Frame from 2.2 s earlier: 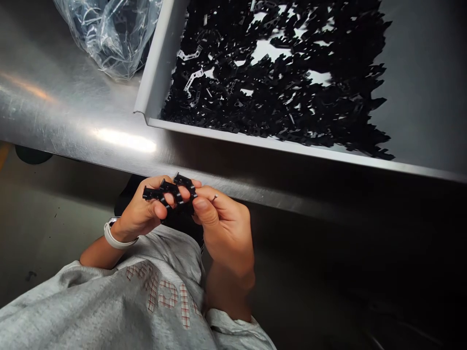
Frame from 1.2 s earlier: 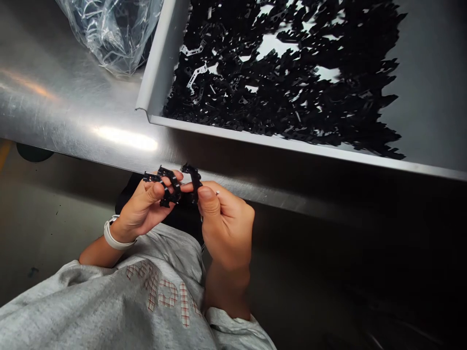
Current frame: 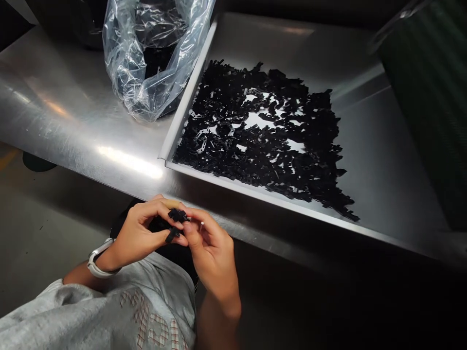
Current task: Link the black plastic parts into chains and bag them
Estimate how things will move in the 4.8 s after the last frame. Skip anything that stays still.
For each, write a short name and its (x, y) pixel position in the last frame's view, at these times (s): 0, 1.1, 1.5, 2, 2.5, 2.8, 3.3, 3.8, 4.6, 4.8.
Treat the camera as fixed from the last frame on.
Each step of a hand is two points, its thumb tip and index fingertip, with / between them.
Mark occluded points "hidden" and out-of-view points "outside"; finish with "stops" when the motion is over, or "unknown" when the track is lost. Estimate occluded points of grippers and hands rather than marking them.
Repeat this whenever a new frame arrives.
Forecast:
bunch of black plastic parts: (175, 222) (188, 224) (188, 225) (186, 221) (185, 222) (186, 221) (187, 223) stops
thin metal pick: (201, 226) (223, 223) (221, 225) (217, 220) (214, 220) (214, 221) (213, 220) (217, 221) (232, 233) (230, 241)
left hand: (189, 239)/(177, 231) (180, 232)/(184, 239) (181, 232)/(185, 237) (178, 224)/(180, 228) (180, 228)/(182, 229) (180, 229)/(183, 227) (181, 230)/(185, 229) (184, 232)/(190, 231) (206, 242)/(187, 233) (197, 234)/(190, 232)
right hand: (181, 220)/(174, 216) (199, 214)/(191, 220) (193, 219)/(195, 222) (194, 214)/(193, 220) (186, 220)/(190, 222) (188, 224)/(194, 221) (191, 222)/(196, 219) (200, 219)/(204, 219) (198, 231)/(200, 221) (185, 242)/(194, 225)

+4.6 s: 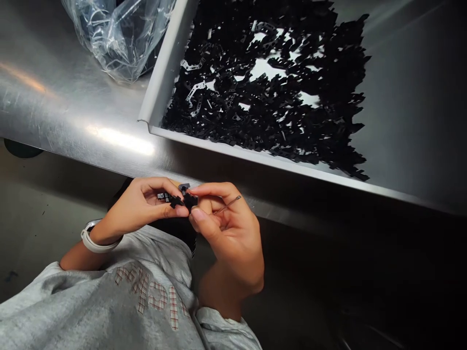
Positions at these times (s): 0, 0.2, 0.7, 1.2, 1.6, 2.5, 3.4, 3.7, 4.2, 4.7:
bunch of black plastic parts: (180, 198) (181, 199) (177, 197) (179, 195) (175, 188) outside hidden hidden hidden hidden
bunch of black plastic parts: hidden hidden hidden hidden hidden hidden (223, 135) (218, 138) (208, 133) (230, 87)
thin metal pick: (230, 203) (227, 212) (228, 210) (227, 208) (215, 203) hidden hidden hidden hidden hidden
left hand: (200, 215)/(180, 207) (190, 207)/(182, 206) (179, 203)/(181, 207) (174, 196)/(177, 199) (170, 192)/(173, 196) outside (211, 123)/(241, 141) (211, 124)/(220, 144) (217, 127)/(222, 120) (221, 91)/(213, 102)
right hand: (190, 204)/(192, 193) (176, 217)/(185, 198) (183, 207)/(183, 212) (172, 215)/(194, 200) (187, 195)/(187, 205) (175, 203)/(170, 217) (155, 226)/(159, 233) (159, 227)/(162, 234) (161, 225)/(163, 233) (162, 225)/(165, 232)

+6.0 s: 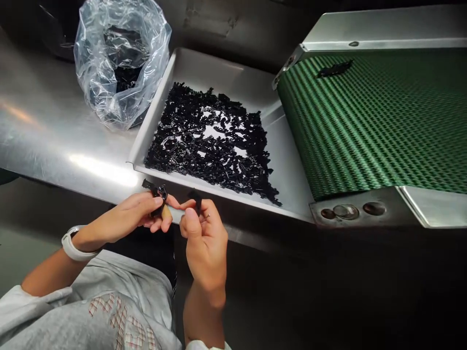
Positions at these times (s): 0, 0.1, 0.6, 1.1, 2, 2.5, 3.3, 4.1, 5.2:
bunch of black plastic parts: (163, 195) (159, 195) (163, 212) (166, 214) (167, 210) (178, 218) (170, 204) (130, 195) (150, 209)
thin metal pick: hidden hidden (199, 221) (203, 221) (204, 237) (214, 237) hidden hidden hidden
left hand: (172, 197)/(171, 218) (169, 197)/(166, 225) (169, 235)/(139, 254) (168, 227)/(165, 230) (162, 200)/(163, 203) (157, 232)/(171, 212) (163, 218)/(179, 201) (117, 197)/(127, 203) (130, 206)/(142, 222)
right hand: (184, 203)/(178, 208) (180, 207)/(174, 214) (157, 214)/(171, 222) (166, 210)/(187, 224) (178, 210)/(182, 233) (190, 212)/(189, 234) (176, 207)/(183, 232) (147, 202)/(145, 226) (163, 216)/(160, 210)

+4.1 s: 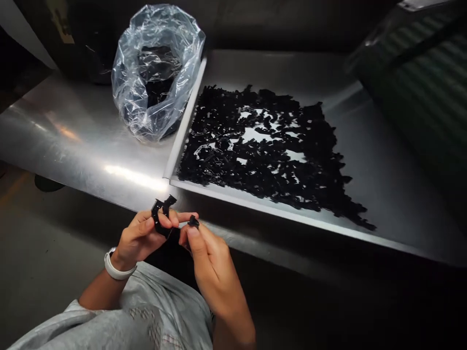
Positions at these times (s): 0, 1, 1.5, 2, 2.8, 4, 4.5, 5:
bunch of black plastic parts: (168, 216) (191, 232) (157, 208) (164, 211) (199, 236) (195, 233) stops
thin metal pick: hidden hidden hidden (214, 264) (248, 302) hidden (240, 285) (240, 287)
left hand: (157, 219)/(167, 226) (170, 229)/(182, 246) (139, 209)/(152, 221) (148, 212)/(159, 227) (177, 237)/(184, 277) (173, 241)/(182, 282) stops
right hand: (187, 224)/(184, 250) (207, 241)/(200, 233) unknown

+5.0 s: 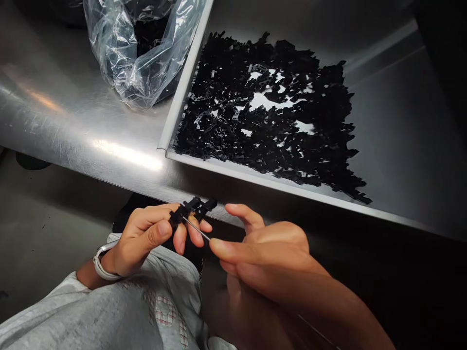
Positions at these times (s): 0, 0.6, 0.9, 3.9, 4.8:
bunch of black plastic parts: (191, 210) (188, 204) (186, 207) (182, 203) (182, 205)
thin metal pick: (248, 272) (248, 268) (276, 268) (262, 269) (259, 260)
left hand: (166, 220)/(176, 262) (168, 209)/(171, 249) (163, 202)/(148, 236) (162, 203)/(151, 238) (160, 200)/(144, 237)
right hand: (218, 266)/(217, 270) (240, 265)/(215, 271) (253, 242)/(245, 261) (268, 279)/(225, 266) (254, 242)/(237, 262)

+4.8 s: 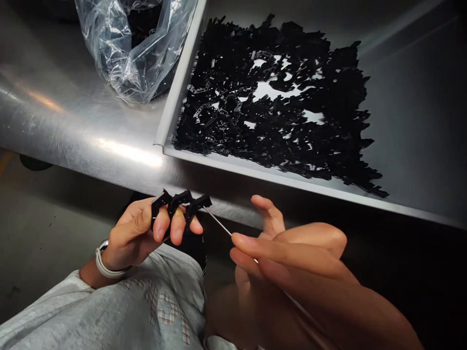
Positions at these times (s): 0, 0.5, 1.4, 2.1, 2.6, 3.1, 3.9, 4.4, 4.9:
bunch of black plastic parts: (180, 204) (183, 211) (181, 210) (180, 209) (181, 210) (183, 209) (186, 215) (189, 216) (190, 222)
thin metal pick: (261, 264) (272, 272) (280, 268) (298, 282) (228, 209) (231, 211) (229, 208) (233, 207) (223, 209)
left hand: (156, 200)/(142, 238) (158, 217)/(155, 256) (155, 216)/(155, 256) (156, 213)/(157, 251) (164, 210)/(142, 236) (163, 204)/(144, 234) (177, 212)/(153, 240) (175, 215)/(161, 249) (183, 218)/(175, 259)
right hand: (255, 245)/(239, 265) (252, 221)/(237, 251) (230, 230)/(229, 245) (256, 241)/(256, 261) (203, 205)/(204, 226) (200, 208)/(208, 230) (188, 215)/(202, 222) (200, 211)/(196, 204) (189, 217)/(197, 228)

